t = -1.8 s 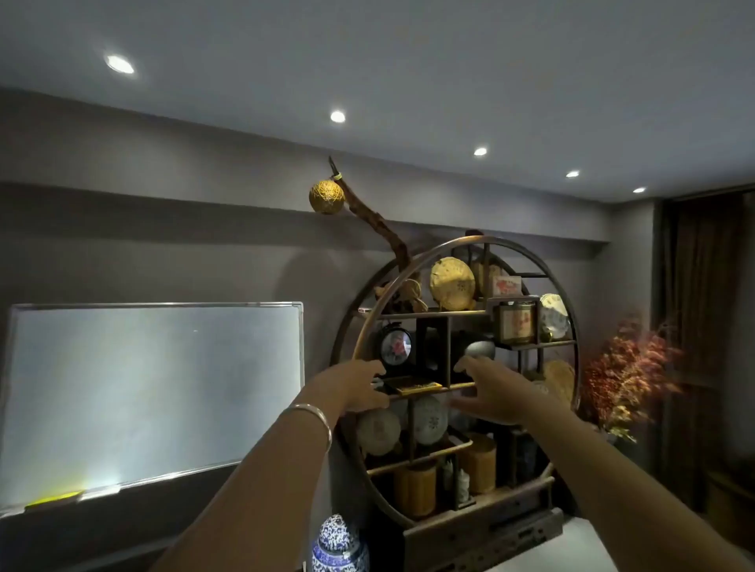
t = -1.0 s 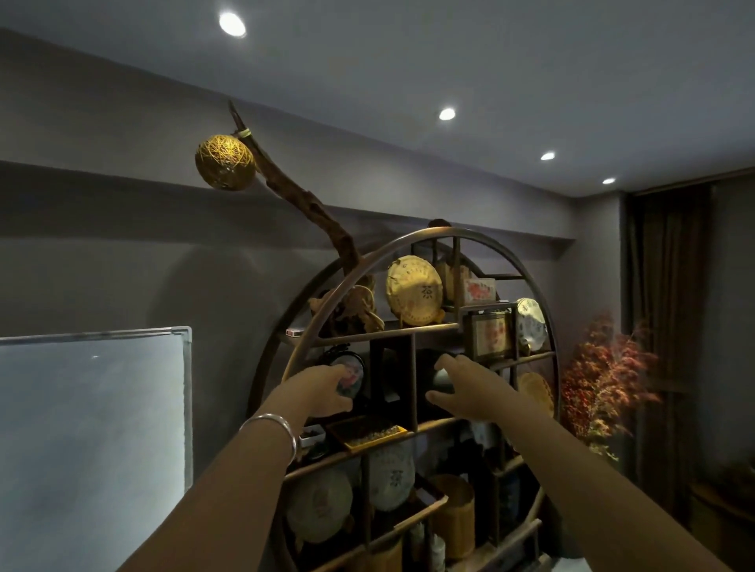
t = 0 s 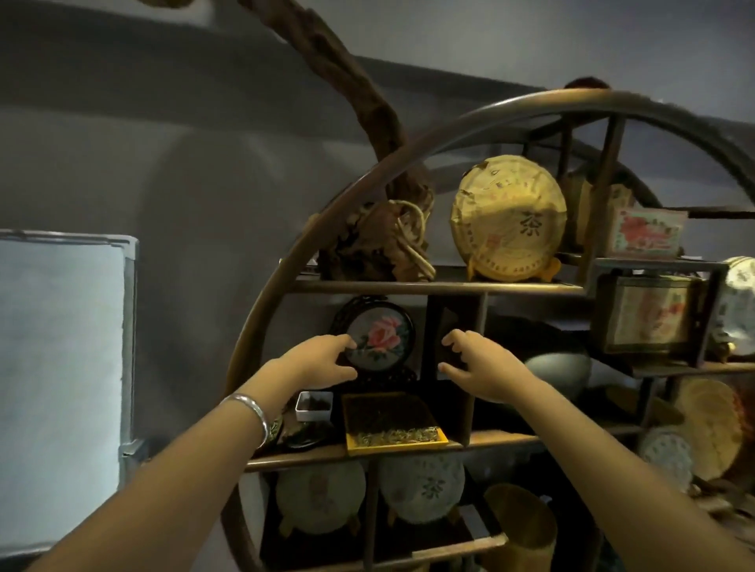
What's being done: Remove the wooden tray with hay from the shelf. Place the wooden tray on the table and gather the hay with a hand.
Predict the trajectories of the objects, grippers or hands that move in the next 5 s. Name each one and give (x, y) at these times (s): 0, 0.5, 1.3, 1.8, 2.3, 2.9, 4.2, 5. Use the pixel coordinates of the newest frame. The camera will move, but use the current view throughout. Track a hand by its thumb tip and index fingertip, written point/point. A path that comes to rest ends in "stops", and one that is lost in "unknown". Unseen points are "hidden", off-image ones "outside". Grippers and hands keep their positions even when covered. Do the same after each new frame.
square wooden tray: (393, 423) (393, 423) (390, 421) (394, 434) (394, 436) (367, 453) hidden hidden
pile of loose hay: (393, 425) (393, 425) (390, 422) (394, 435) (394, 436) (367, 454) hidden hidden
left hand: (355, 371)/(354, 344) (342, 408)/(337, 408) (349, 445)/(351, 447) (348, 459)/(348, 462) (348, 450)/(346, 453) (312, 476)/(318, 482) unknown
right hand: (436, 363)/(440, 338) (444, 393)/(450, 386) (440, 436)/(435, 437) (446, 446)/(443, 443) (439, 435)/(433, 431) (419, 448)/(411, 460) unknown

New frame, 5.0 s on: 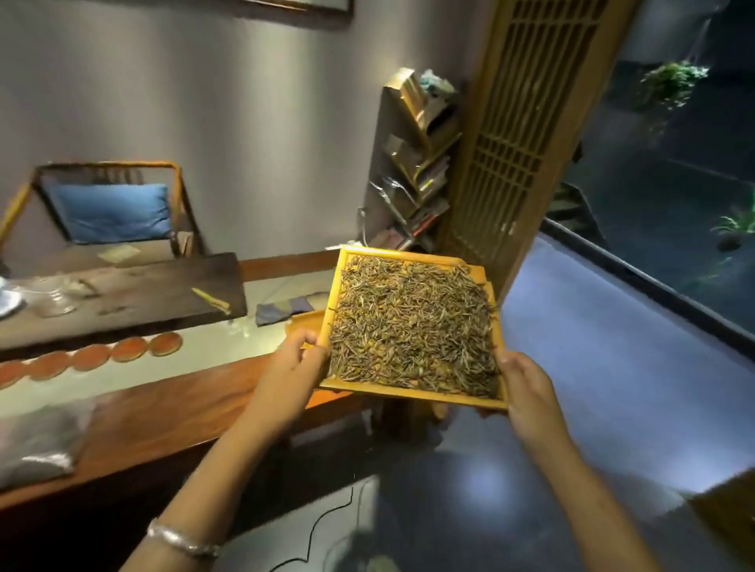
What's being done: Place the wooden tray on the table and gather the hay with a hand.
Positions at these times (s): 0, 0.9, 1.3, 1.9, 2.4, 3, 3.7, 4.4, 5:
square wooden tray: (414, 328) (323, 300) (325, 312) (319, 317) (315, 321) (304, 340) stops
pile of loose hay: (413, 327) (323, 300) (326, 312) (319, 317) (316, 320) (305, 339) (308, 351) (316, 335) (322, 349)
left hand: (326, 343)/(329, 356) (282, 334)/(282, 334) (289, 349)/(291, 343) (288, 358)/(289, 338) (286, 349)/(286, 342) (272, 371)/(275, 362) stops
right hand: (498, 354)/(483, 368) (376, 301)/(367, 306) (373, 310)/(368, 315) (366, 315)/(359, 318) (363, 314)/(359, 315) (324, 343)/(314, 328) (336, 319)/(332, 312) (303, 346)/(292, 334) (335, 332)/(325, 323)

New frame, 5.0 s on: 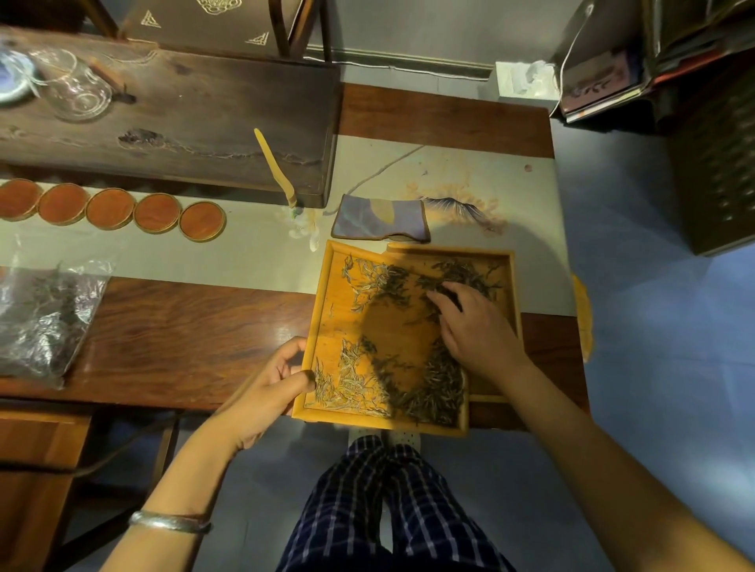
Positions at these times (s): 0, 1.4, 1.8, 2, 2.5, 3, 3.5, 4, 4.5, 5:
square wooden tray: (386, 337) (383, 331) (387, 335) (390, 336) (396, 338) (390, 343) (390, 350) (383, 344) (380, 347) (376, 350)
pile of loose hay: (413, 340) (438, 315) (454, 311) (454, 310) (482, 284) (483, 308) (476, 282) (522, 317) stops
left hand: (316, 385)/(333, 356) (319, 375)/(334, 345) (317, 378)/(332, 350) (319, 375)/(334, 348) (325, 378)/(341, 347) (318, 385)/(334, 357) (312, 388)/(328, 355) (307, 388)/(327, 356) (302, 389)/(321, 357) (299, 392)/(320, 361)
right hand: (445, 320)/(437, 293) (412, 402)/(398, 352) (437, 354)/(432, 303) (455, 329)/(455, 292) (436, 323)/(437, 292) (398, 363)/(396, 341) (461, 307)/(456, 295) (452, 322)/(456, 301) (449, 328)/(448, 309) (469, 276)/(472, 281)

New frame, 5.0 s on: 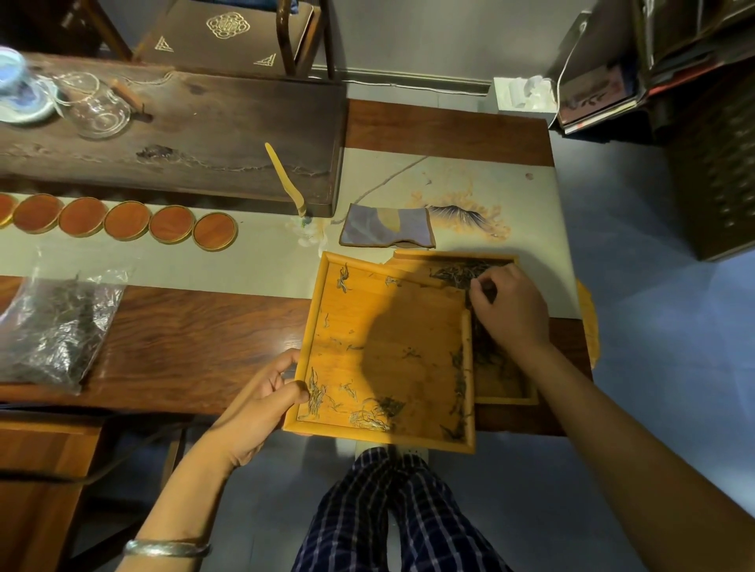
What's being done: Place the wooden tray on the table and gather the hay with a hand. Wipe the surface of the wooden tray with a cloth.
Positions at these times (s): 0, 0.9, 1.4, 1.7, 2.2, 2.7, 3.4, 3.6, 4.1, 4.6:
square wooden tray: (386, 351) (391, 345) (417, 331) (442, 314) (427, 318) (433, 319) (430, 330) (424, 336) (419, 335) (418, 317)
gray cloth: (387, 226) (372, 221) (454, 218) (409, 315) (406, 350) (392, 347) (397, 304) (436, 285) (411, 276) (377, 334)
left hand: (312, 392)/(331, 363) (316, 386)/(331, 355) (347, 375)/(361, 347) (370, 354)/(386, 334) (360, 366)/(375, 342) (363, 354)/(377, 331) (362, 352)/(375, 335) (357, 358)/(371, 339) (355, 362)/(365, 346) (352, 338)/(367, 324)
right hand: (474, 280)/(478, 285) (378, 226)/(369, 211) (449, 200)/(450, 190) (417, 340)/(402, 303) (419, 369)/(390, 341) (405, 378)/(378, 351) (410, 320)/(383, 285) (447, 299)/(428, 268) (417, 286)/(407, 261) (387, 351)/(369, 325)

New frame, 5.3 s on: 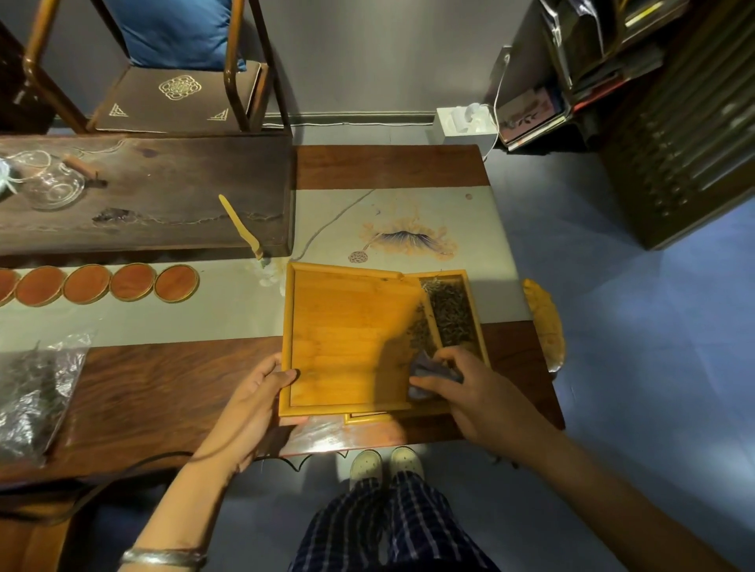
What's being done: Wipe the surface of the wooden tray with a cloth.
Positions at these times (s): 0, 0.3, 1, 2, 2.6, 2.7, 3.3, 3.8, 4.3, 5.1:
square wooden tray: (360, 341) (367, 347) (362, 356) (355, 352) (358, 356) (356, 353) (370, 359) (342, 360) (337, 360) (272, 335)
gray cloth: (432, 375) (445, 395) (438, 371) (447, 399) (442, 328) (440, 340) (370, 311) (407, 309) (397, 323) (376, 225)
left hand: (294, 369)/(310, 357) (297, 373)/(315, 364) (290, 378)/(306, 370) (282, 375)/(302, 368) (283, 375)/(301, 366) (281, 372)/(300, 362) (297, 372)/(316, 367) (274, 374)/(293, 368) (266, 375)/(287, 369) (205, 383)/(217, 364)
right hand: (451, 401)/(416, 376) (464, 420)/(433, 398) (455, 395)/(424, 372) (466, 422)/(435, 409) (453, 340)/(431, 324) (453, 358)/(428, 341) (375, 319)/(369, 308) (407, 313)/(400, 296) (396, 320)/(390, 303) (377, 225)/(373, 214)

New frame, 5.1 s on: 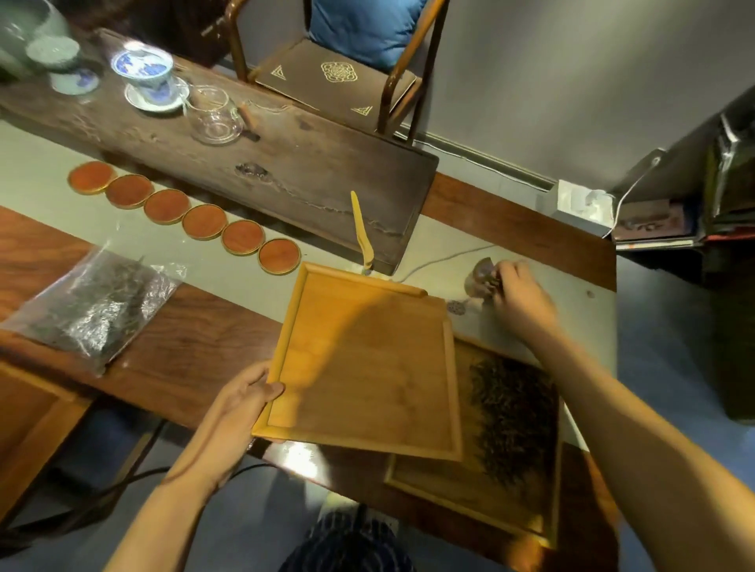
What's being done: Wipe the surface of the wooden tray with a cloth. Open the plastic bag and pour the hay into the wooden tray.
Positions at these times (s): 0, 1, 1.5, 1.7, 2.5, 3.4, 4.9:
square wooden tray: (365, 362) (315, 323) (256, 347) (265, 349) (272, 348) stops
gray cloth: (484, 282) (491, 306) stops
clear plastic bag of hay: (99, 304) (99, 304) (99, 304) (99, 304) (99, 304) (127, 300) (219, 270)
left hand: (281, 379)/(301, 367) (222, 340)/(248, 331) (170, 357)/(160, 370) (179, 358)/(191, 356) (183, 292)/(181, 279) (130, 282)/(97, 243) (256, 201)/(254, 229)
right hand: (496, 288)/(496, 274) (404, 331)/(405, 312) (331, 363)/(340, 352) (336, 364)/(344, 356) (312, 319)/(334, 311) (164, 244)/(176, 254) (235, 197)/(219, 214)

